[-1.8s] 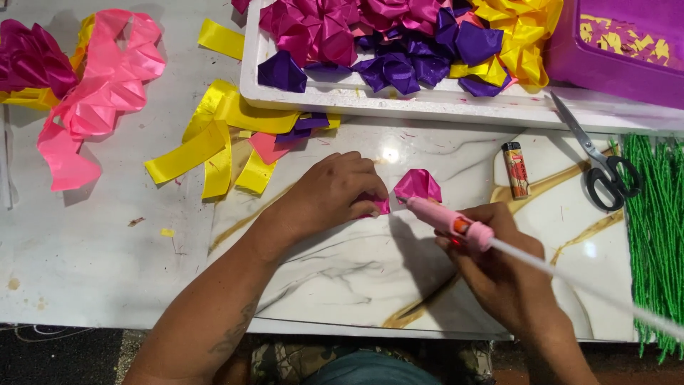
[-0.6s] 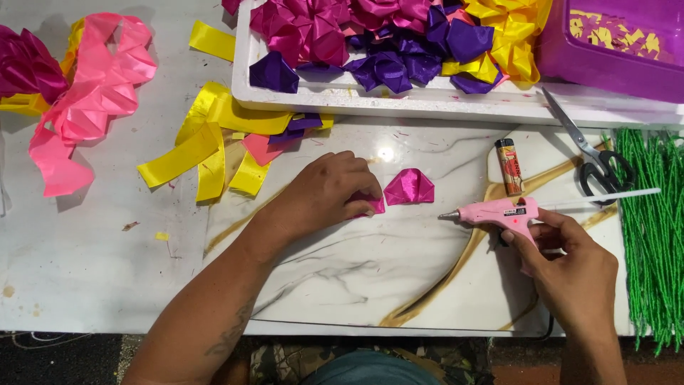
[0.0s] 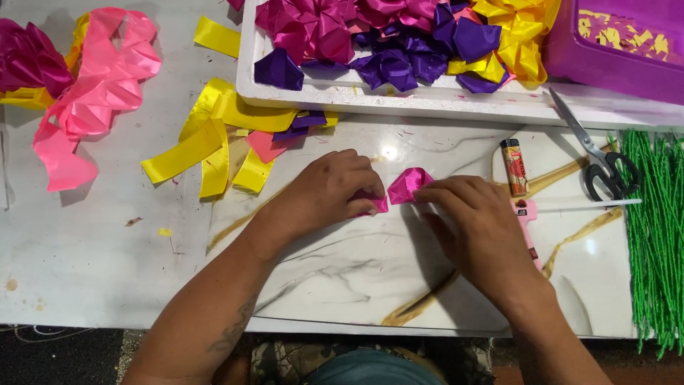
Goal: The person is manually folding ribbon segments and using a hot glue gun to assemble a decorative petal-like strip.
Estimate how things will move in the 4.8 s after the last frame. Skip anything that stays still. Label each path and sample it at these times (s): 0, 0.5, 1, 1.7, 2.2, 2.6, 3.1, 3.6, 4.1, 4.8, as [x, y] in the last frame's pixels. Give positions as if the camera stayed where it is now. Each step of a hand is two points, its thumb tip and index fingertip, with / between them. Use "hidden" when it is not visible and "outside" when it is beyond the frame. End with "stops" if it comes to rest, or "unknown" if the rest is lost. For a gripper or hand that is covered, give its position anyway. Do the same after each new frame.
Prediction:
folded magenta ribbon petal: [409, 185] [403, 183] [400, 188] [401, 191] [400, 191] [404, 192] [406, 192] [408, 191] [398, 200] [399, 201]
right hand: [423, 213]/[415, 197] [420, 200]/[410, 194] [409, 207]/[394, 202] [406, 212]/[389, 206] [413, 238]/[390, 206] [412, 219]/[389, 201] [414, 223]/[389, 205] [413, 214]/[395, 194] [514, 65]/[524, 26] outside

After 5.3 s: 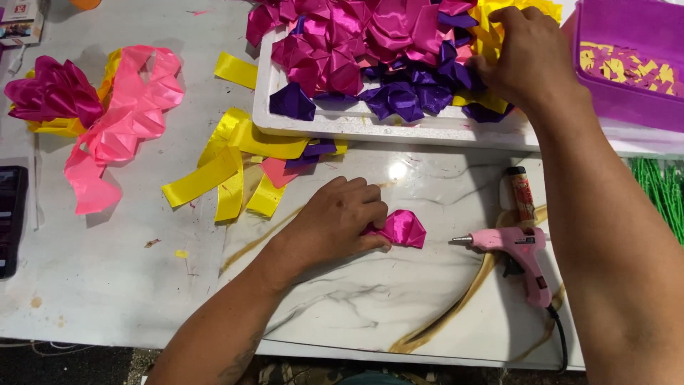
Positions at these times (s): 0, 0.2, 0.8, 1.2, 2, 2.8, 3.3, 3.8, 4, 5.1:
pink hot glue gun: [513, 244] [513, 244] [513, 244] [513, 244] [513, 244] [512, 241] [513, 244] [512, 246] [534, 250] [486, 244]
magenta ribbon petal strip: [371, 230] [370, 230] [374, 229] [373, 229] [375, 228] [372, 227] [350, 242] [350, 242] [350, 242] [309, 236]
folded magenta ribbon petal: [404, 229] [403, 229] [409, 231] [410, 231] [411, 232] [407, 229] [417, 237] [417, 237] [417, 237] [407, 236]
folded yellow ribbon petal: hidden hidden [545, 28] [464, 176] [492, 193] stops
folded yellow ribbon petal: hidden hidden [522, 27] [446, 174] [459, 174] stops
folded yellow ribbon petal: hidden hidden [511, 31] [435, 174] [447, 180] stops
left hand: [386, 247]/[373, 228] [386, 247]/[373, 226] [399, 243]/[383, 221] [393, 250]/[396, 214] [396, 249]/[397, 215] [396, 245]/[389, 214] [389, 234]/[390, 225] outside [401, 295]/[404, 280] [416, 244]/[414, 230]
right hand: [478, 57]/[496, 15] [483, 73]/[492, 23] [567, 24]/[555, 18] [461, 184]/[453, 167] [518, 174]/[524, 140] [507, 254]/[530, 236] [512, 278]/[544, 259] [517, 286]/[545, 265] [533, 286]/[576, 274] [481, 257]/[483, 261]

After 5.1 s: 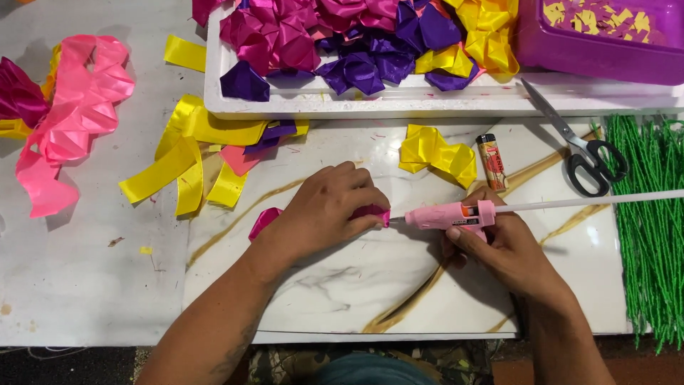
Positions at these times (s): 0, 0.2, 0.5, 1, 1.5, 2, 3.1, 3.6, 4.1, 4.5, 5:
pink hot glue gun: [454, 216] [452, 218] [450, 219] [449, 219] [447, 219] [472, 231] [474, 219] stops
magenta ribbon petal strip: [267, 221] [266, 221] [264, 221] [265, 221] [263, 221] [263, 222] [263, 221] [260, 222] [250, 221] stops
folded magenta ribbon petal: [372, 214] [371, 215] [370, 215] [370, 215] [370, 214] [370, 213] [370, 214] [369, 215] [357, 201] stops
folded yellow ribbon petal: [458, 164] [458, 164] [458, 164] [458, 164] [458, 164] [458, 164] [458, 164] [450, 153] [384, 184] stops
left hand: [385, 221]/[382, 208] [381, 223]/[381, 208] [380, 224]/[381, 207] [379, 223]/[380, 206] [380, 224]/[379, 206] [378, 223]/[377, 206] [376, 221]/[375, 208] [375, 222]/[373, 207] [363, 207]/[358, 195] stops
right hand: [450, 230]/[454, 234] [448, 236]/[452, 222] [447, 235]/[453, 220] [448, 236]/[457, 219] [446, 238]/[458, 221] [468, 257]/[485, 236] [482, 183]/[490, 170] [449, 170]/[444, 145] [395, 195]/[387, 192] [387, 204]/[377, 199] [387, 208]/[375, 200]

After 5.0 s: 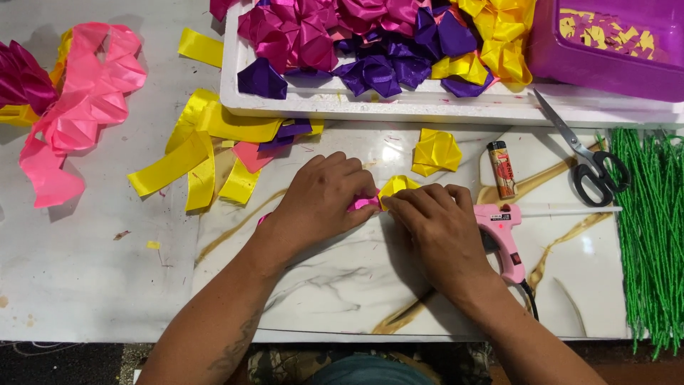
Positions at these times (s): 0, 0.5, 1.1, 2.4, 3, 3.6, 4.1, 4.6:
pink hot glue gun: [496, 222] [496, 222] [496, 222] [493, 223] [484, 212] [468, 212] stops
magenta ribbon petal strip: [263, 219] [264, 219] hidden [252, 240] [260, 232] stops
folded yellow ribbon petal: [398, 187] [398, 186] [399, 188] [389, 202] [394, 204] stops
left hand: [373, 205]/[367, 196] [373, 205]/[367, 195] [374, 206]/[367, 198] [386, 222]/[363, 206] [391, 220]/[386, 208] stops
right hand: [398, 210]/[387, 202] [400, 212]/[384, 203] [401, 224]/[388, 213] [499, 248]/[531, 234] [484, 230]/[484, 212] [464, 225]/[465, 214] stops

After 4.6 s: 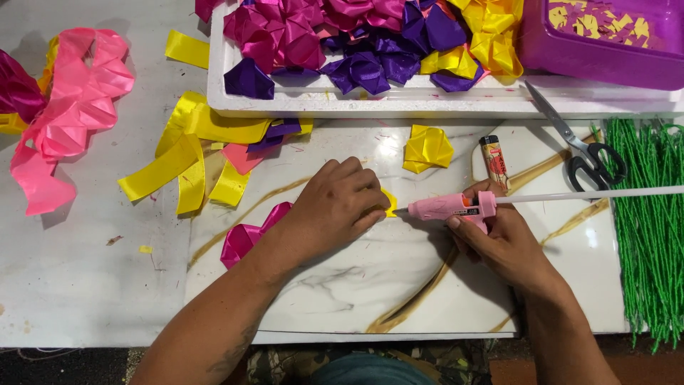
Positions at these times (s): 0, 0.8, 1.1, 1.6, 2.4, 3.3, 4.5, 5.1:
pink hot glue gun: [456, 209] [437, 226] [511, 202] [501, 203] hidden [502, 207] stops
folded yellow ribbon petal: [430, 148] [430, 148] [430, 148] [430, 148] [423, 145] [399, 190] stops
right hand: [455, 223]/[458, 210] [443, 251]/[455, 222] [492, 231]/[511, 201] [509, 224]/[535, 212] [437, 159]/[429, 144] [403, 207]/[392, 199] [405, 216]/[390, 207] [409, 234]/[386, 210]

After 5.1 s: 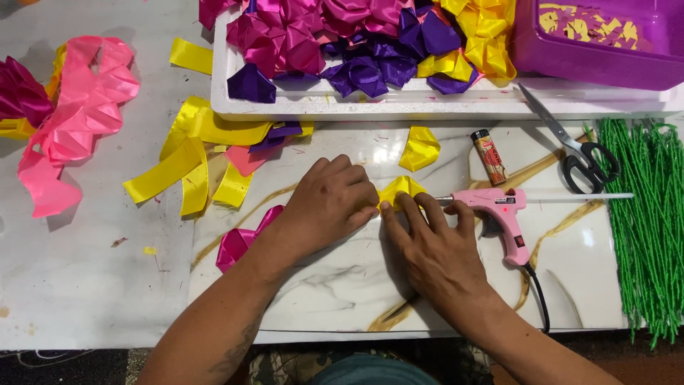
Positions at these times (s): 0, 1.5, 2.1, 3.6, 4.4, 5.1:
pink hot glue gun: [497, 205] [501, 205] [481, 200] [461, 213] [521, 203] [527, 201]
left hand: [373, 207]/[370, 202] [390, 215]/[398, 205] [391, 214]/[398, 214] [393, 215]/[398, 212] [392, 214]/[396, 212] [388, 213]/[392, 212]
right hand: [409, 232]/[386, 210] [501, 229]/[500, 206] [476, 211]/[477, 200] [454, 233]/[471, 214] [515, 223]/[554, 210] [418, 166]/[425, 151]

